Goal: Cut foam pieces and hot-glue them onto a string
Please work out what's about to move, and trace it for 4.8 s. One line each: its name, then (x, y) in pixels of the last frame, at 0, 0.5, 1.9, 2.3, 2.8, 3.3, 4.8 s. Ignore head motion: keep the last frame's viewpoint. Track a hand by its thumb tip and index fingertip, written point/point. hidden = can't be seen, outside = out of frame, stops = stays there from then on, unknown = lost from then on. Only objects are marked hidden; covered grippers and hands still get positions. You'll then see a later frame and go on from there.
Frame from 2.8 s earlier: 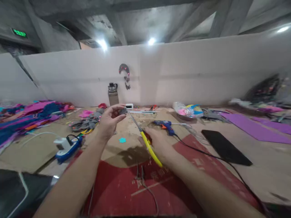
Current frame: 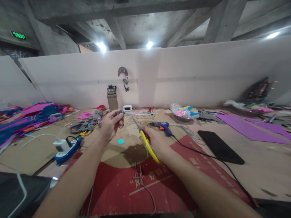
right hand: (143, 138)/(140, 135) (145, 139)/(142, 133) (151, 133)/(145, 128) (150, 134)/(144, 129) (151, 133)/(145, 127) (151, 135)/(145, 130) (146, 135)/(143, 129)

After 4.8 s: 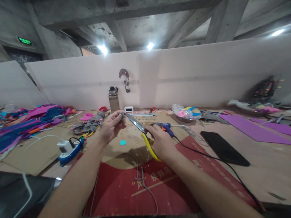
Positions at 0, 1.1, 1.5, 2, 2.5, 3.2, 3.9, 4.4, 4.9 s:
left hand: (122, 116)/(124, 114) (117, 110)/(123, 114) (119, 112)/(123, 116) (119, 112)/(123, 117) (119, 113)/(124, 118) (119, 113)/(123, 117) (120, 112)/(125, 117) (118, 111)/(123, 115) (124, 116)/(122, 116)

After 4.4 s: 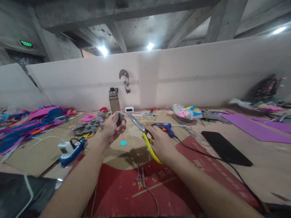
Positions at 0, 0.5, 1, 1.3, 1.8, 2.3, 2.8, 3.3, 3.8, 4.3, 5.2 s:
scissors with yellow and red handles: (145, 132) (145, 132) (146, 138) (148, 138) (147, 137) (147, 137) (147, 128) (151, 125) (150, 123) (125, 126) (120, 124)
small gray foam piece: (121, 118) (121, 114) (115, 125) (114, 130) (114, 130) (113, 131) (112, 132) (112, 132) (112, 132) hidden hidden
left hand: (119, 112)/(123, 116) (124, 117)/(122, 117) (119, 128)/(119, 127) (116, 132)/(117, 131) (118, 136)/(116, 133) (117, 134)/(116, 131) (137, 124)/(140, 130) (146, 138)/(142, 142) (138, 124)/(141, 130) (125, 116)/(126, 121) (118, 116)/(119, 118)
right hand: (148, 138)/(145, 131) (148, 140)/(145, 134) (153, 144)/(149, 140) (152, 144)/(151, 140) (150, 143)/(150, 139) (149, 143)/(149, 137) (148, 133)/(149, 126) (152, 130)/(153, 123) (151, 129)/(153, 123) (149, 129)/(145, 123) (140, 142)/(137, 133)

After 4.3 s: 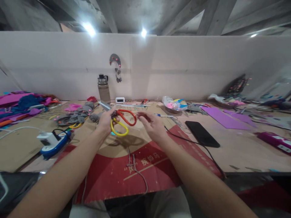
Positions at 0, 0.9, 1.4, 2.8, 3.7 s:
scissors with yellow and red handles: (115, 116) (110, 114) (109, 113) (111, 114) hidden
left hand: (116, 106)/(117, 111) (108, 106)/(109, 108) (107, 107)/(107, 109) (109, 105)/(110, 108) unknown
right hand: (140, 119)/(136, 113) (131, 132)/(127, 123) (146, 170)/(136, 150) (146, 162)/(142, 143) (116, 131)/(116, 124)

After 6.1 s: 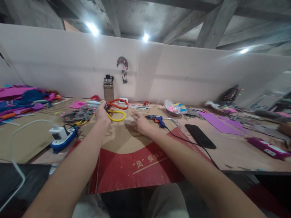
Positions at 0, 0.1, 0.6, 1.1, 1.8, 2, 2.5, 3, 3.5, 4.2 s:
scissors with yellow and red handles: (110, 108) (110, 107) (111, 108) (108, 107) (108, 107) (110, 108) (110, 109) (111, 109) (119, 112) (130, 121)
left hand: (105, 101)/(108, 103) (105, 100)/(108, 103) (107, 101)/(108, 103) (102, 101)/(105, 103) (104, 101)/(107, 104) (105, 101)/(108, 104) (106, 101)/(108, 103) (106, 101)/(109, 104) (118, 102)/(117, 106) (124, 108)/(123, 110)
right hand: (131, 121)/(129, 115) (120, 128)/(119, 120) (144, 152)/(132, 167) (115, 170)/(106, 150) outside/(124, 201) (143, 193)/(131, 159) outside outside/(111, 178) (138, 117)/(135, 112) (134, 126)/(135, 119)

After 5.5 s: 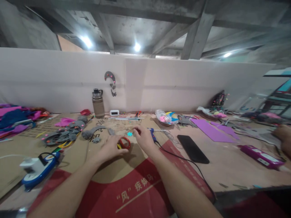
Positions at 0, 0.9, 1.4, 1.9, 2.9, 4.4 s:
scissors with yellow and red handles: (122, 143) (110, 133) (104, 128) (107, 126) (109, 125) (109, 125)
left hand: (126, 150)/(125, 140) (124, 144)/(128, 143) (125, 148)/(130, 147) (126, 148)/(131, 147) (126, 140)/(127, 140) (92, 122)/(92, 122)

